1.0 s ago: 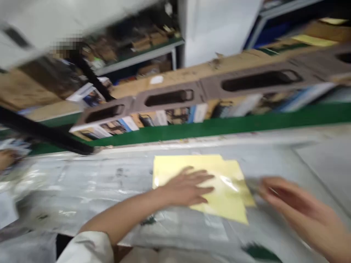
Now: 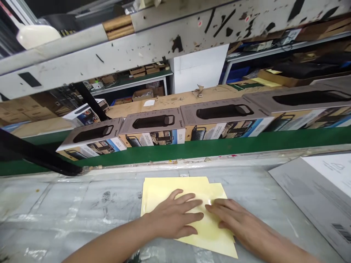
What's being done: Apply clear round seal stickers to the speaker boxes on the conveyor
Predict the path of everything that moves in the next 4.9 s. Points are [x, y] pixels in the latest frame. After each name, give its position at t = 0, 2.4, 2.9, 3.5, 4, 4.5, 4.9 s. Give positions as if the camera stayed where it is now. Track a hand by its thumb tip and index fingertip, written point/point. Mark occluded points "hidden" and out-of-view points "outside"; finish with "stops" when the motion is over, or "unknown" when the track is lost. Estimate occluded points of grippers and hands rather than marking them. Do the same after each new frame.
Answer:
speaker box: [92, 139] [92, 139] [72, 143] [100, 142] [108, 141] [105, 143] [102, 143]
yellow sticker sheet: [184, 210] [166, 186] stops
left hand: [196, 234]/[201, 216] [130, 116]/[128, 116] [116, 119]/[119, 121] [116, 121]/[119, 116] [103, 126]/[109, 125] [101, 126]/[107, 125] [99, 126]/[105, 125]

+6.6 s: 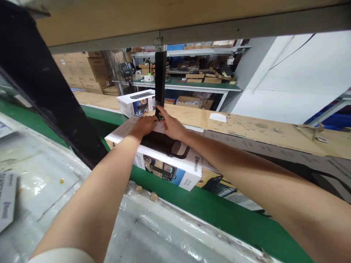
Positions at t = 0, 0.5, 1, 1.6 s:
speaker box: [156, 150] hidden hidden [139, 135]
speaker box: [258, 167] [258, 167] [258, 167] [251, 173]

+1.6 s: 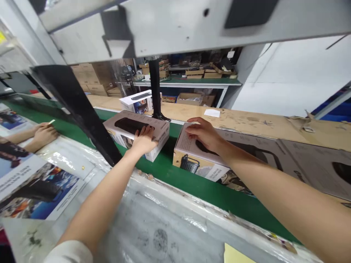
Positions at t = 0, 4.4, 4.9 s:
speaker box: [136, 131] hidden [144, 135]
speaker box: [225, 157] outside outside

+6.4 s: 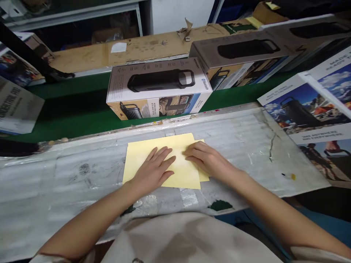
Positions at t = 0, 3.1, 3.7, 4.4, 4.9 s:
speaker box: [158, 89] [158, 89] [146, 96] [130, 92] [126, 100]
clear round seal sticker: hidden [142, 111] [125, 107] hidden hidden
left hand: [173, 172]/[177, 159] [104, 138]/[105, 139] [127, 110]/[125, 98] [122, 108]/[125, 96] [138, 154]/[144, 150]
right hand: [188, 155]/[183, 157] [142, 116]/[137, 104] [126, 105]/[113, 97] [159, 110]/[155, 111] [153, 165]/[150, 169]

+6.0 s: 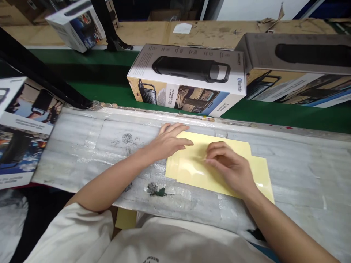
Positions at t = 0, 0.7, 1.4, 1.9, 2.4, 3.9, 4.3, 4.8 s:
speaker box: [188, 80] [188, 80] [188, 80] [178, 90] [175, 95] [165, 90] [163, 91] [157, 89]
yellow sticker sheet: [211, 164] [214, 167] [212, 159] [199, 131] stops
clear round seal sticker: hidden hidden hidden hidden hidden [159, 34] [154, 40] [152, 45]
left hand: [182, 145]/[190, 147] [177, 148]/[189, 153] [183, 161]/[189, 155] [125, 60]/[124, 60] [125, 69]/[130, 63] [148, 47]/[157, 50] [146, 47]/[154, 51] [143, 47]/[151, 52]
right hand: [204, 158]/[206, 161] [191, 177]/[177, 161] unknown

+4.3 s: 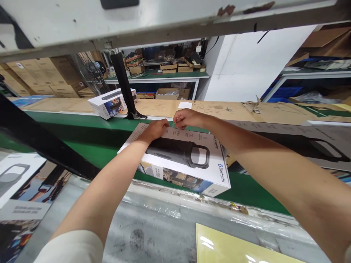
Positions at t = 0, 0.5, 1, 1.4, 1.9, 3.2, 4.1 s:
speaker box: [177, 158] [171, 157] [164, 152] [161, 145] [169, 152] [148, 155] [128, 141]
yellow sticker sheet: [241, 247] [241, 247] [241, 247] outside outside outside outside
clear round seal sticker: hidden hidden hidden hidden hidden [256, 189] [165, 130]
left hand: [163, 126]/[169, 127] [160, 125]/[166, 127] [161, 124]/[165, 125] [166, 127]/[161, 124] outside/[212, 257] [191, 163]/[185, 143] [161, 143]/[158, 132]
right hand: [172, 129]/[175, 123] [172, 127]/[168, 118] [167, 132]/[174, 121] outside outside [254, 193]/[246, 174] [159, 132]/[167, 128]

